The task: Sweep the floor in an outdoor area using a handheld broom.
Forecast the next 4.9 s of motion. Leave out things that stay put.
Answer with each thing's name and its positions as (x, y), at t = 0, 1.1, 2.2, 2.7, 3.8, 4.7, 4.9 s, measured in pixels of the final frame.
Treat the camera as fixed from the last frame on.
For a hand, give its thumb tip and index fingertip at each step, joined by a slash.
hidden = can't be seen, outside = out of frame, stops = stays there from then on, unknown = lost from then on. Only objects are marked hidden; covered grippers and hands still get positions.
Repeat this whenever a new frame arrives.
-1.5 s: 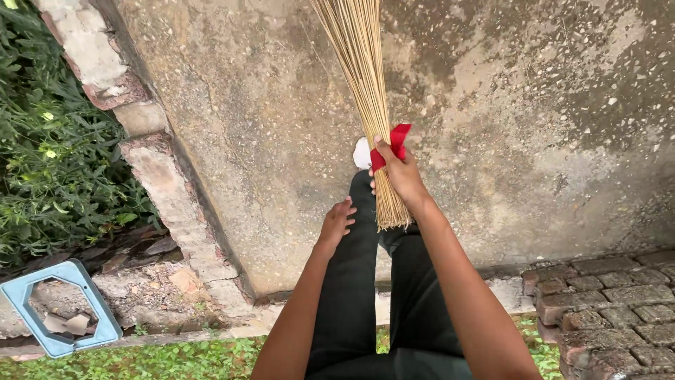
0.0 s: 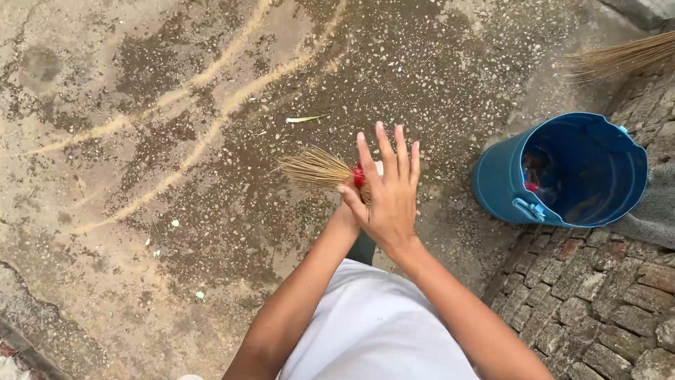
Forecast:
straw hand broom with red cloth tie: (335, 173) outside outside outside outside outside outside
left hand: (366, 179)/(372, 177) outside outside outside outside outside outside
right hand: (351, 180)/(375, 132) outside outside outside outside outside outside

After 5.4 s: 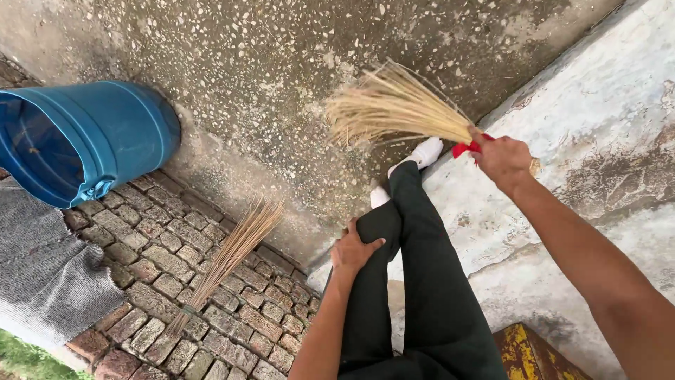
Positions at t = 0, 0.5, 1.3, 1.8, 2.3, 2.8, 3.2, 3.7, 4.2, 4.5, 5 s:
straw hand broom with red cloth tie: (427, 116) (372, 184) (329, 107) (257, 83) outside (236, 58) outside outside (159, 5) outside outside
left hand: (383, 243)/(351, 217) (392, 236)/(359, 212) (355, 204)/(335, 191) (308, 164)/(305, 164) (300, 165)/(297, 163) (288, 132)/(287, 134) (296, 119)/(292, 122) (264, 87)/(235, 86) (236, 92)/(204, 93) (198, 70)/(184, 82) (133, 32)/(140, 35)
right hand: (467, 162)/(466, 133) (429, 209)/(421, 181) (377, 138)/(371, 112) (318, 138)/(318, 106) outside (286, 66)/(270, 46) outside outside outside outside outside

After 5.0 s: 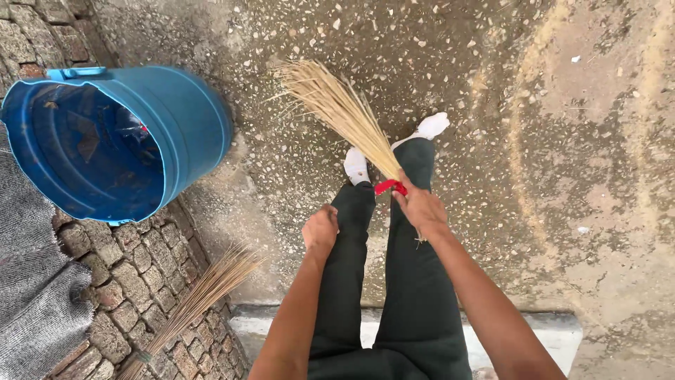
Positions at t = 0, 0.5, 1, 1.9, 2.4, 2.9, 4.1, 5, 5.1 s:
straw hand broom with red cloth tie: (359, 132) (373, 65) (522, 1) outside outside outside outside outside outside
left hand: (334, 213)/(333, 212) (375, 185)/(373, 180) (353, 73)/(357, 80) (287, 11)/(286, 18) outside outside outside outside outside
right hand: (397, 191)/(404, 166) (408, 146)/(424, 123) (481, 89)/(503, 75) (366, 15)/outside outside outside outside outside outside

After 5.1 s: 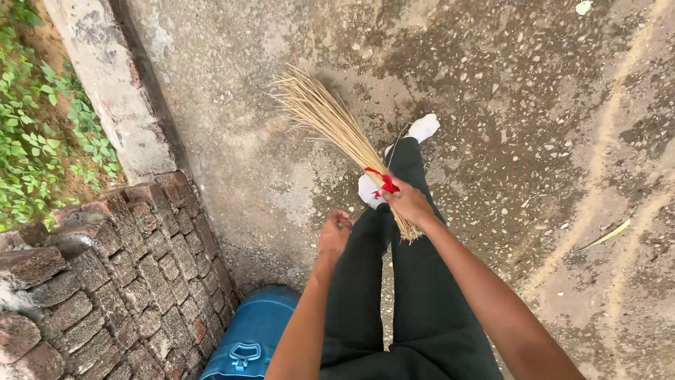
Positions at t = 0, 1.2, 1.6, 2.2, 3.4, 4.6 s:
straw hand broom with red cloth tie: (348, 142) outside outside outside outside outside
left hand: (346, 223)/(345, 218) (379, 98)/(380, 95) (381, 65)/(382, 62) (343, 20)/(342, 18) outside outside
right hand: (385, 192)/(394, 171) (525, 55)/(543, 45) (500, 28)/(515, 11) outside outside outside

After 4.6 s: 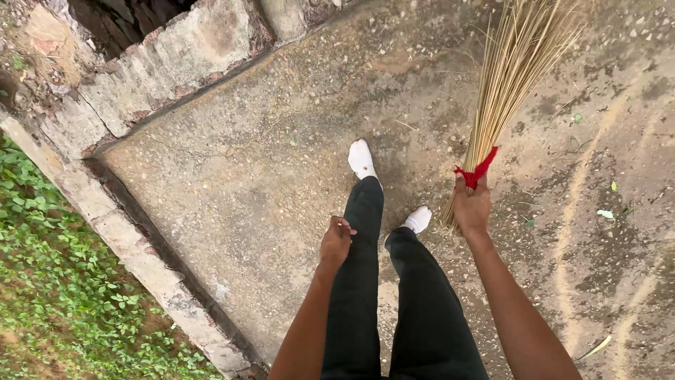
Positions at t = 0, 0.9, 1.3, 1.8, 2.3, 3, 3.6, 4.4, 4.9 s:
straw hand broom with red cloth tie: (496, 111) (362, 120) (610, 18) (554, 35) (540, 65) (575, 142) outside outside (638, 174)
left hand: (347, 227)/(346, 223) (334, 181)/(333, 178) (343, 160)/(345, 152) (397, 120)/(396, 117) (426, 102)/(428, 98) (478, 79)/(478, 78) (488, 63)/(487, 60) (506, 40)/(508, 37) (530, 65)/(530, 63)
right hand: (458, 178)/(477, 169) (395, 180)/(401, 170) (553, 85)/(576, 76) (566, 106)/(575, 91) (548, 157)/(558, 139) (588, 206)/(588, 189) outside outside/(661, 96) (613, 166)/(596, 161)

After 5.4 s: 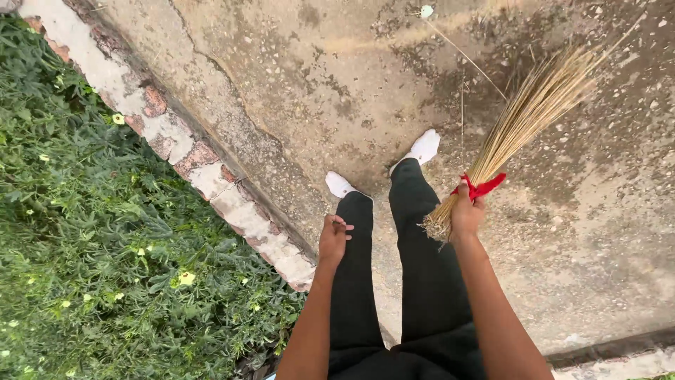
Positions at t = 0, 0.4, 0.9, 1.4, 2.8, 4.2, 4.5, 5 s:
straw hand broom with red cloth tie: (508, 137) (428, 83) (434, 46) (511, 8) outside outside outside outside
left hand: (341, 223)/(342, 220) (360, 190)/(360, 188) (381, 145)/(382, 142) (364, 121)/(365, 118) (450, 54)/(448, 50) outside outside outside
right hand: (457, 177)/(454, 183) (433, 165)/(446, 149) (439, 118)/(446, 112) (471, 64)/(465, 78) outside/(670, 23) outside outside outside

